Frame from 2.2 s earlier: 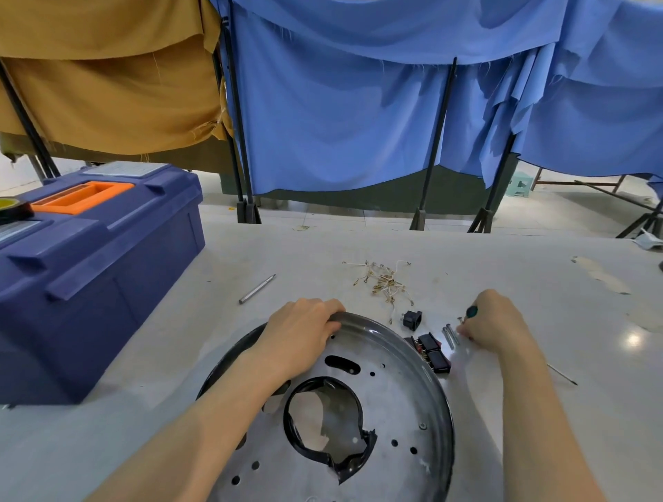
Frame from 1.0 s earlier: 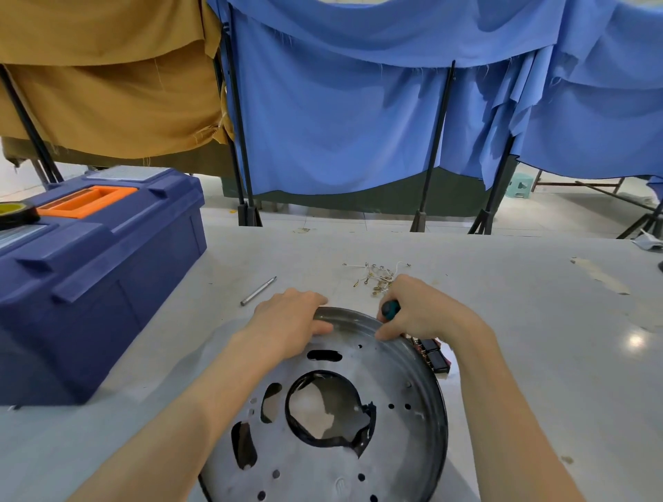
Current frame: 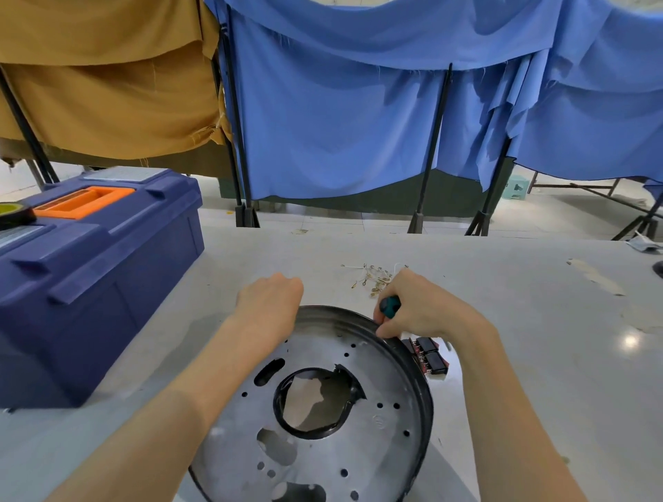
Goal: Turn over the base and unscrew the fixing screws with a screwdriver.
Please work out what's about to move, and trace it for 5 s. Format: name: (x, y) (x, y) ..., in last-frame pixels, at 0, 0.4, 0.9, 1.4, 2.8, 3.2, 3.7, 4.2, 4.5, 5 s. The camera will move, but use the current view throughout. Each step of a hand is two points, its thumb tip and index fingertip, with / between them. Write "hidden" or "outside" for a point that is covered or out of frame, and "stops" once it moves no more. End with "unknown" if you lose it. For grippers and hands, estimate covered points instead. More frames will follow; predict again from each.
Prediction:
round perforated metal chassis: (310, 412) (308, 414) (357, 398) (323, 419) (319, 427) stops
black plastic ring shell: (427, 406) (427, 407) (447, 354) (444, 413) (445, 421) (441, 438) stops
teal-handled screwdriver: (393, 307) (405, 262) (411, 259) (389, 272) (348, 283) (341, 275) (339, 276) stops
left hand: (279, 303)/(279, 306) (300, 305)/(304, 301) (313, 311)/(319, 307) (310, 317)/(318, 322) (325, 312)/(340, 304) (345, 284)/(355, 281) (334, 283)/(345, 283) (334, 284)/(348, 281) (342, 284)/(328, 287) (332, 279)/(339, 288)
right hand: (384, 334)/(381, 327) (374, 265)/(383, 272) (430, 203)/(412, 242) (381, 228)/(392, 260) (322, 276)/(352, 259) (321, 259)/(341, 244) (341, 257)/(338, 223) (347, 263)/(326, 226) (333, 259)/(326, 218) (341, 263)/(325, 223)

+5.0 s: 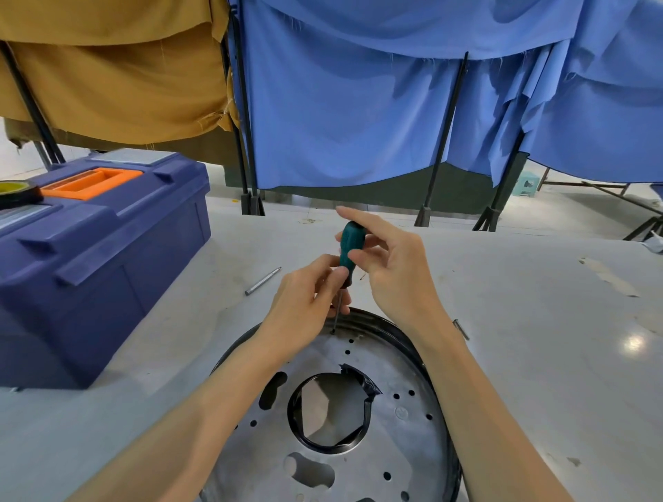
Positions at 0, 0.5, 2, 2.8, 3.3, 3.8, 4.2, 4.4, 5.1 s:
left hand: (343, 270)/(350, 279) (345, 275)/(353, 275) (340, 270)/(352, 282) (339, 271)/(355, 272) (353, 278)/(348, 274) (365, 293)/(343, 270) (351, 278)/(343, 273) (336, 271)/(349, 273) (337, 269)/(351, 273)
right hand: (353, 253)/(338, 211) (350, 248)/(337, 220) (356, 252)/(341, 207) (354, 245)/(349, 207) (339, 249)/(336, 216) (331, 247)/(336, 214) (335, 246)/(338, 210) (350, 246)/(350, 218) (348, 247)/(347, 205)

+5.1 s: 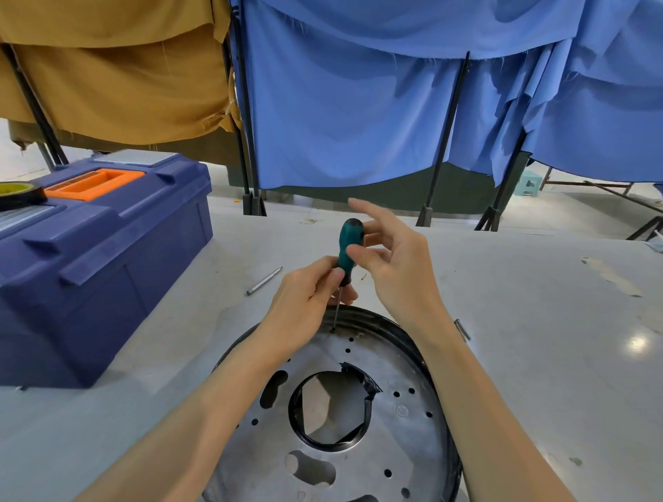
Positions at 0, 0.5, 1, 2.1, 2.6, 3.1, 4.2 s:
left hand: (338, 269)/(352, 273) (347, 277)/(348, 275) (351, 275)/(351, 272) (352, 274)/(349, 273) (342, 272)/(352, 278) (359, 279)/(344, 268) (357, 280)/(347, 270)
right hand: (349, 247)/(348, 205) (346, 246)/(340, 217) (338, 244)/(341, 206) (342, 247)/(342, 209) (352, 245)/(349, 208) (333, 246)/(334, 216) (334, 247)/(336, 215)

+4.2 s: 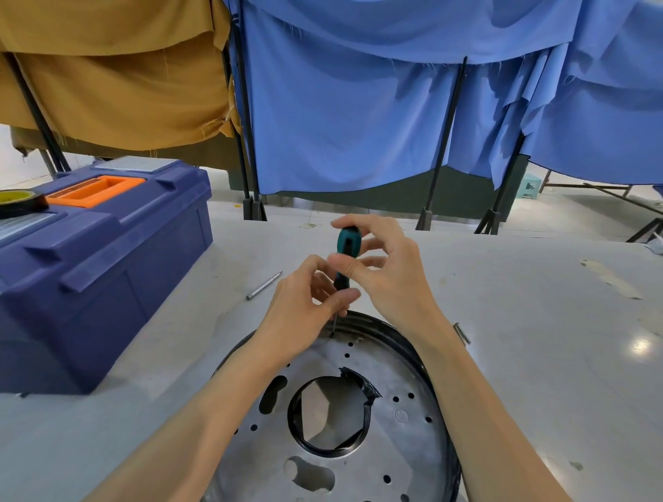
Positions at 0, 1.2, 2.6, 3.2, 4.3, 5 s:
teal-handled screwdriver: (343, 274) (346, 274) (348, 273) (350, 274) (374, 315) (370, 317)
left hand: (356, 285)/(345, 275) (344, 275)/(352, 278) (341, 280)/(354, 282) (351, 278)/(349, 272) (333, 283)/(343, 294) (336, 320)/(337, 318)
right hand: (332, 252)/(334, 220) (345, 253)/(343, 216) (354, 250)/(353, 209) (341, 249)/(345, 207) (350, 342)/(350, 328) (358, 349)/(354, 339)

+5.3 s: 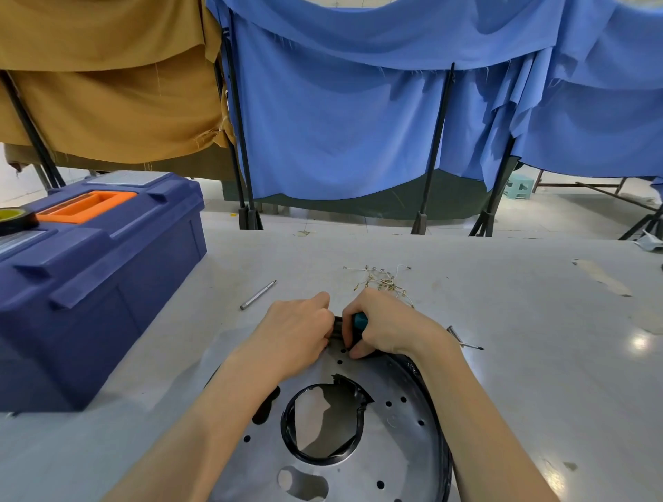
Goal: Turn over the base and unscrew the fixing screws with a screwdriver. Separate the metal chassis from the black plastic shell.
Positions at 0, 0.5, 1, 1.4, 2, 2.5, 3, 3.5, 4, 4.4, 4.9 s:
round perforated metal chassis: (321, 431) (321, 431) (321, 431) (321, 431) (321, 431) (321, 431) (321, 431) (321, 431) (319, 432) (326, 417) (349, 276)
black plastic ring shell: (445, 440) (445, 440) (445, 440) (445, 440) (445, 440) (445, 440) (445, 440) (445, 440) (445, 440) (449, 414) (324, 436)
teal-handled screwdriver: (362, 323) (362, 323) (361, 322) (362, 322) (363, 323) (367, 292) (473, 302) (473, 312) (396, 328) (400, 310) (451, 268)
long silver screw: hidden hidden hidden hidden (326, 332) (340, 297) (458, 308) (459, 335) stops
left hand: (329, 325)/(324, 326) (316, 327)/(320, 324) (306, 328)/(322, 323) (305, 329)/(322, 322) (308, 315)/(320, 312) (334, 288)/(337, 291) (330, 318)/(325, 317) (329, 319)/(325, 319) (314, 323)/(301, 329) (316, 314)/(299, 309) (267, 240)/(253, 239)
right hand: (353, 356)/(347, 346) (354, 355)/(347, 345) (355, 355)/(348, 344) (356, 355)/(348, 345) (351, 354)/(346, 343) (339, 304)/(344, 304) (464, 315)/(470, 316) (465, 325)/(472, 325) (362, 360)/(380, 346) (375, 329)/(394, 334) (435, 284)/(447, 285)

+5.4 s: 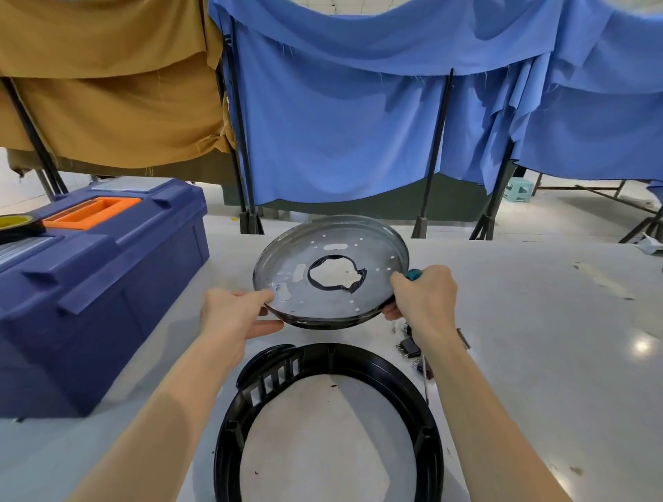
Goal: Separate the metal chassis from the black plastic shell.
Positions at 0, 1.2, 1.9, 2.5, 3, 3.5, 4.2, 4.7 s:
round perforated metal chassis: (331, 271) (257, 290) (251, 285) stops
black plastic ring shell: (328, 440) (328, 440) (344, 428) (343, 408) (319, 364) (292, 349) (273, 378) (272, 384)
teal-handled screwdriver: (415, 276) (385, 311) (395, 322) (408, 302) (426, 296) (417, 337) (430, 358) (480, 332)
left hand: (273, 300)/(268, 303) (210, 303)/(199, 311) (313, 323)/(305, 318) (314, 319)/(310, 296) (276, 308)/(271, 290) (239, 317)/(232, 305) (223, 349)/(215, 336) (221, 354)/(216, 344)
right hand: (398, 279)/(397, 290) (346, 334)/(366, 337) (380, 344)/(386, 346) (378, 319)/(387, 326) (390, 301)/(396, 316) (399, 374)/(408, 372) (432, 398)/(428, 394) (474, 355)/(473, 356)

